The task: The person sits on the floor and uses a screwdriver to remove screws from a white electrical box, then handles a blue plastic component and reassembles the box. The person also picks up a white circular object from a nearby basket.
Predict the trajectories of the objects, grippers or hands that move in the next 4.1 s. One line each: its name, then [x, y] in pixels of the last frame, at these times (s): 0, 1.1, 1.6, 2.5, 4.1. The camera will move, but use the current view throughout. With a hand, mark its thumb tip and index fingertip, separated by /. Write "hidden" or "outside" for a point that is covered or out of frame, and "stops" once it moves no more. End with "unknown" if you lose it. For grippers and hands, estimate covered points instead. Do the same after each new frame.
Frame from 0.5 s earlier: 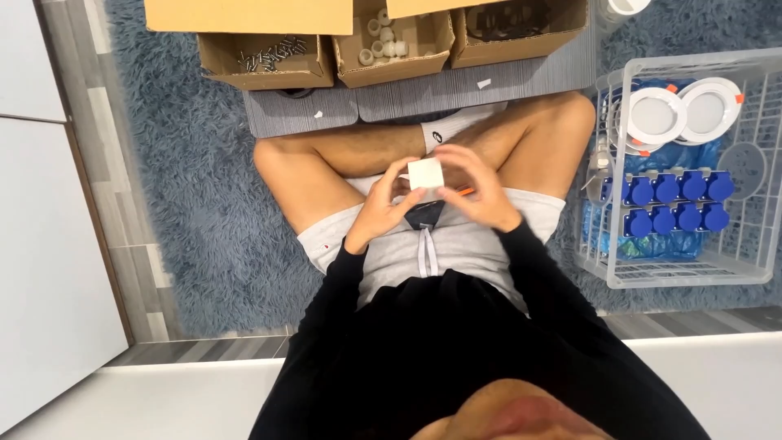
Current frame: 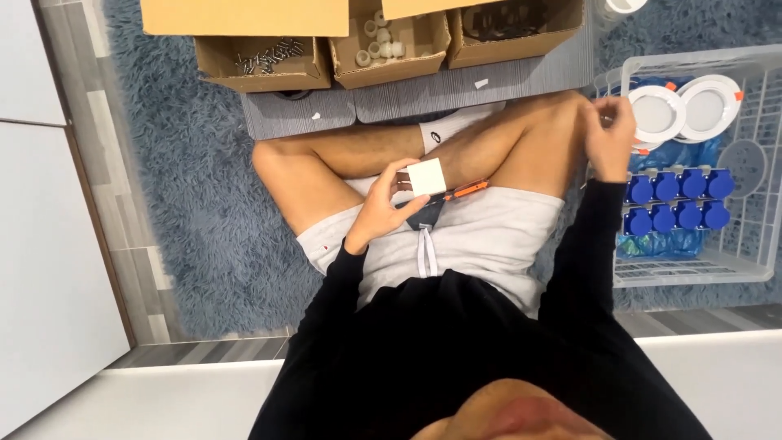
left hand: [425, 201]/[417, 162] [427, 202]/[421, 163] [428, 203]/[421, 163] [412, 184]/[410, 150] [389, 186]/[386, 165]
right hand: [587, 108]/[595, 107] [583, 92]/[590, 94] [585, 90]/[592, 103] [421, 202]/[422, 166] unknown

